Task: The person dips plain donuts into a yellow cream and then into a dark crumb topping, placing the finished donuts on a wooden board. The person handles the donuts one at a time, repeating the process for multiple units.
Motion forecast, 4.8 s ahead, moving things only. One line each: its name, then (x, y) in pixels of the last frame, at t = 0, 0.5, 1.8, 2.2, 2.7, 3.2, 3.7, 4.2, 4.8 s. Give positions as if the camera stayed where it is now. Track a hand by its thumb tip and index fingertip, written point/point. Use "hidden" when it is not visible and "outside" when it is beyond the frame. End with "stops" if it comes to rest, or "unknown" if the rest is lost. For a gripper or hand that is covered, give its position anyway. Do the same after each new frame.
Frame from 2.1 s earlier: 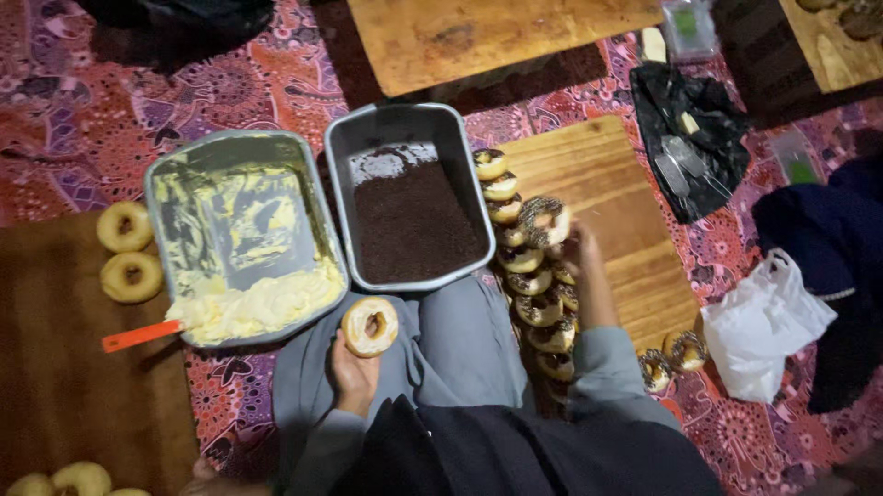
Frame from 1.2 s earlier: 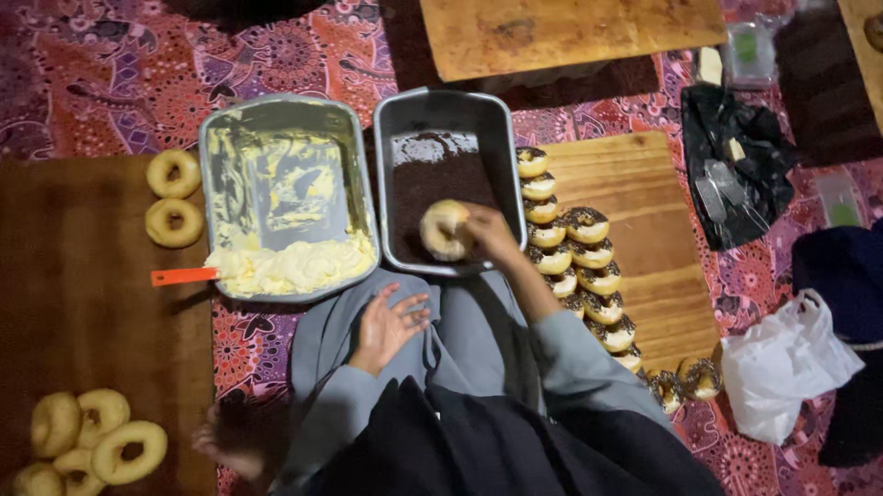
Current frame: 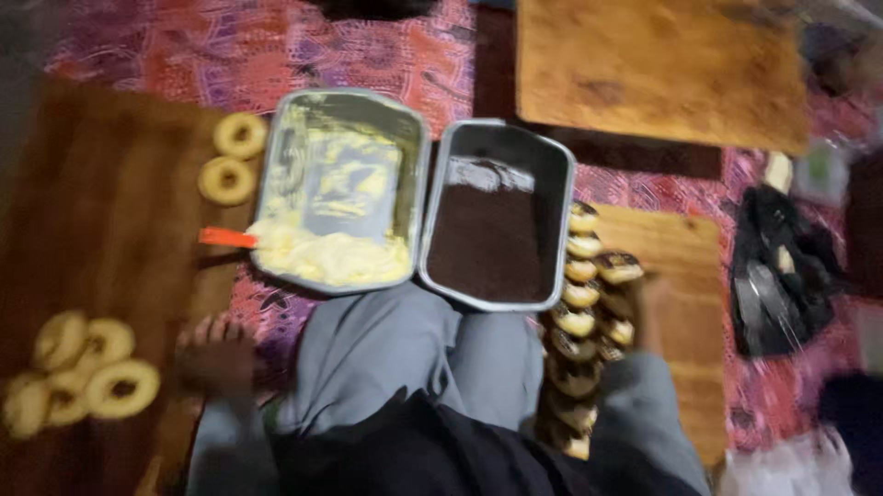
ring donut: (226, 180) (238, 177) (338, 302) (344, 239) (312, 275) (315, 278) (306, 295) (316, 298) (399, 291)
ring donut: (240, 135) (240, 135) (311, 328) (307, 304) (310, 305) (311, 303) (310, 307) (309, 312) (359, 296)
left hand: (180, 334)/(205, 318) (233, 157)/(216, 167) (284, 330)/(299, 310) (273, 297)/(308, 285) (284, 306)/(305, 289) (286, 296)/(311, 276) (283, 300)/(308, 279) (283, 305)/(308, 286) (331, 283)/(361, 268)
right hand: (625, 261)/(637, 260) (611, 330)/(619, 328) (342, 328)/(347, 300) (340, 259)/(338, 238) (326, 288)/(314, 268) (322, 300)/(331, 291) (325, 324)/(310, 297) (321, 330)/(308, 305) (414, 325)/(399, 289)

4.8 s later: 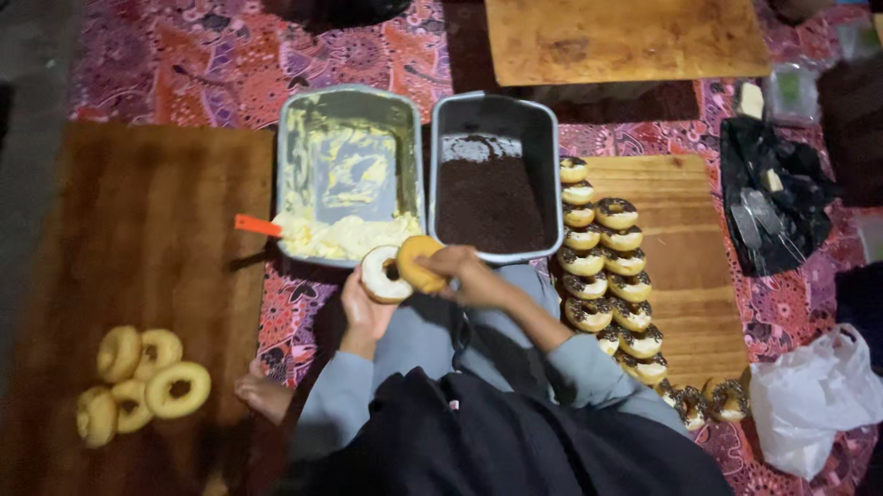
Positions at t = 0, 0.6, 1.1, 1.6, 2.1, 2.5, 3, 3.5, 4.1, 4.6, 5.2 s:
ring donut: (422, 263) (520, 237) (626, 191) (605, 198) stops
ring donut: (385, 274) (442, 305) (440, 299) (475, 297) (490, 230) (608, 225) (605, 178) stops
ring donut: (178, 390) (178, 390) (178, 390) (178, 390) (178, 390) (178, 390) (178, 390) (178, 390) (123, 396) (365, 334) (350, 223)
ring donut: (130, 406) (130, 406) (130, 406) (130, 406) (130, 406) (130, 406) (130, 406) (130, 406) (130, 406) (130, 406) (273, 324)
left hand: (357, 266)/(382, 250) (414, 286)/(442, 283) (416, 283)/(448, 276) (445, 269)/(466, 270) (426, 282)/(440, 274) (422, 280)/(439, 273) (343, 312)/(359, 302) (135, 388)/(135, 405) (128, 385)/(133, 406) (311, 338)/(294, 318) (254, 324)/(268, 309)
right hand: (441, 293)/(422, 260) (535, 232)/(524, 223) (639, 198)/(649, 187) (515, 281)/(496, 274) (489, 232)/(489, 220) (639, 220)/(619, 218) (624, 165)/(630, 169) (563, 248)/(562, 236) (541, 273)/(541, 262) (371, 323)/(365, 295) (381, 212)/(361, 204)

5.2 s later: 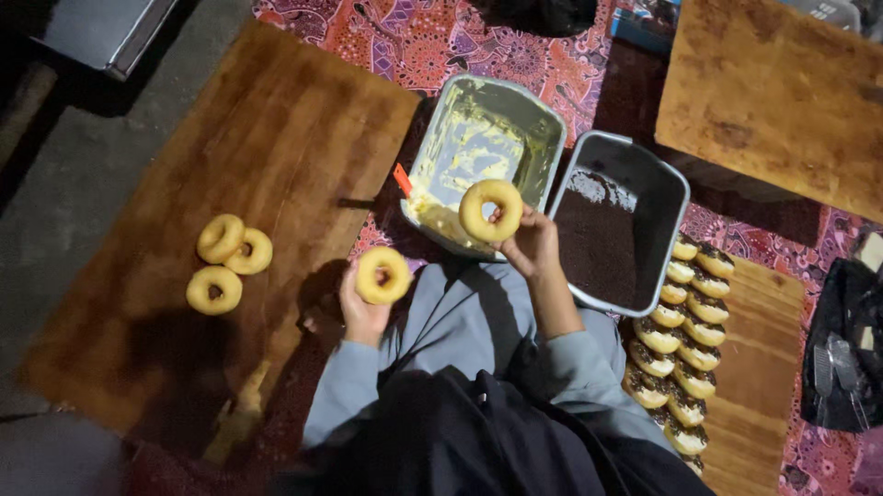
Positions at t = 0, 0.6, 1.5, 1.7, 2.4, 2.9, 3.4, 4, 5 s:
ring donut: (491, 211) (434, 230) (445, 271) (492, 258) (578, 250) (663, 341) outside outside outside
ring donut: (382, 276) (408, 257) (428, 280) (451, 278) (518, 299) (524, 305) (530, 302) (575, 338) (756, 469)
left hand: (351, 265)/(367, 256) (379, 258)/(404, 249) (404, 254)/(433, 247) (422, 259)/(448, 249) (485, 283)/(508, 283) (488, 287)/(512, 289) (491, 281)/(510, 276) (538, 313)/(549, 312) (447, 278)/(459, 280)
right hand: (522, 211)/(504, 196) (442, 258)/(438, 236) (464, 297)/(453, 275) (487, 285)/(493, 252) (580, 248)/(579, 236) (681, 351)/(672, 334) outside (593, 330)/(573, 316) (771, 493)/(778, 482)

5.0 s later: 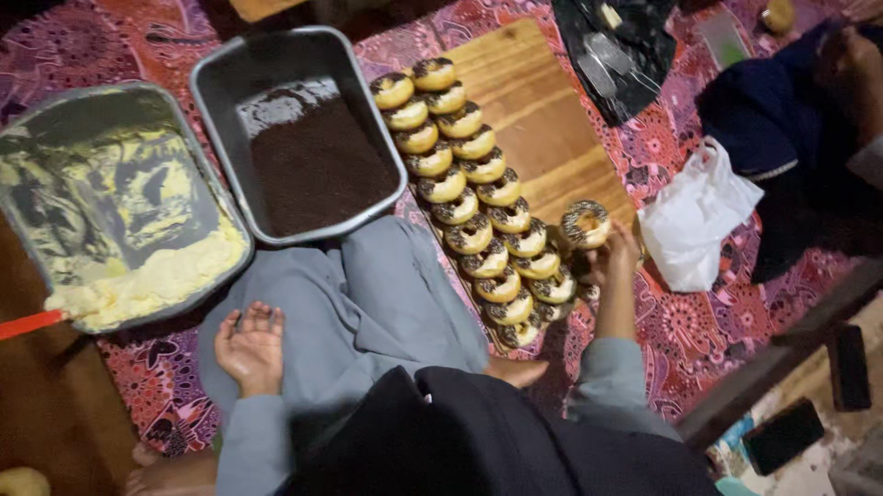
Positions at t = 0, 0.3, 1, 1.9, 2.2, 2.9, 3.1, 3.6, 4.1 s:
ring donut: (586, 223) (581, 237) (566, 248) stops
ring donut: outside outside outside (171, 350) (153, 371) (134, 276) (141, 278) (128, 278) (147, 291)
ring donut: outside outside outside (161, 376) (173, 389) (181, 365) (181, 359) (191, 343) (198, 347)
left hand: (221, 324)/(235, 313) (204, 346)/(223, 337) outside (178, 356)/(147, 363) (143, 389)/(154, 362) (146, 378)/(166, 358) (147, 373)/(163, 356) (172, 368)/(179, 341) (174, 367)/(183, 335)
right hand: (606, 231)/(606, 218) (603, 236)/(608, 227) (473, 230)/(463, 216) (222, 379)/(182, 379) (183, 371)/(150, 345) (168, 289)/(141, 276) (175, 276)/(153, 264) (163, 296)/(136, 278) (179, 290)/(150, 273)

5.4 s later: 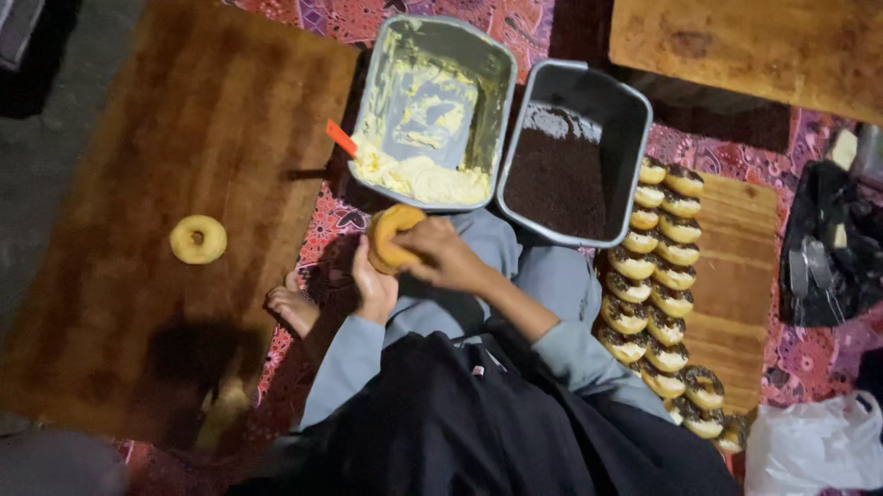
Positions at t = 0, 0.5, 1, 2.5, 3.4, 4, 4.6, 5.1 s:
ring donut: (400, 234) (535, 182) (570, 214) (710, 357) (710, 357) (710, 357) hidden hidden
ring donut: (384, 251) (443, 245) (476, 267) (545, 198) (722, 328) (720, 331) (700, 334) (700, 334)
left hand: (358, 240)/(376, 223) (413, 234)/(439, 225) (450, 253)/(475, 253) (467, 228)/(491, 227) (472, 223)/(494, 221) (474, 228)/(491, 226) (295, 258)/(303, 248) (202, 223)/(167, 242)
right hand: (412, 258)/(404, 231) (538, 190)/(544, 170) (590, 210)/(581, 201) (550, 195)/(557, 180) (740, 336)/(744, 330) (694, 360)/(755, 340) (680, 326)/(706, 314) (647, 262)/(683, 246)

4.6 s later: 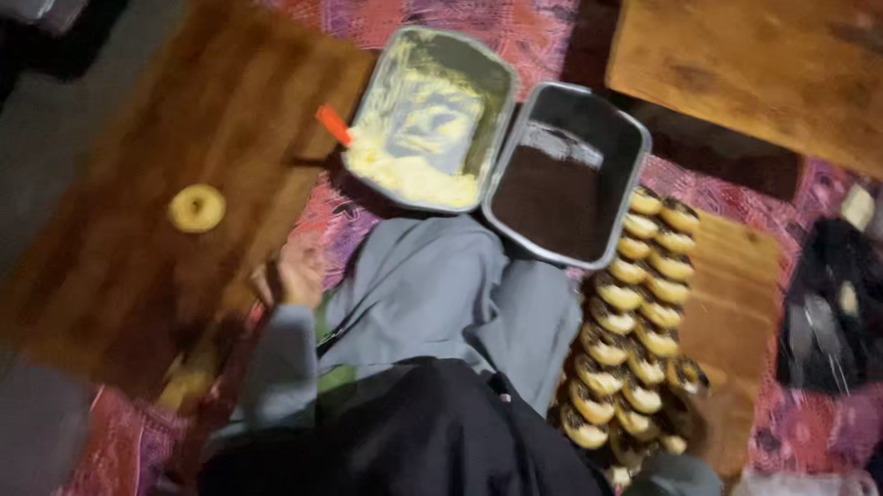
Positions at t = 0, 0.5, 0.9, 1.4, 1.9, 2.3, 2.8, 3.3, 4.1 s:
ring donut: (196, 208) (206, 210) (402, 248) (430, 261) (427, 251) (432, 241) (445, 239) (444, 213) (187, 95)
left hand: (285, 240)/(296, 233) (209, 198)/(176, 211) (289, 196)/(276, 181) outside outside outside (58, 35)/(34, 32) (65, 32)/(32, 13) (121, 231)/(92, 210)
right hand: (662, 358)/(695, 352) (630, 286)/(668, 273) (411, 250)/(414, 223) (444, 255)/(439, 248) (439, 243)/(436, 237) (442, 236)/(439, 231) (458, 236)/(455, 229) (457, 210)/(455, 198) (202, 80)/(194, 70)

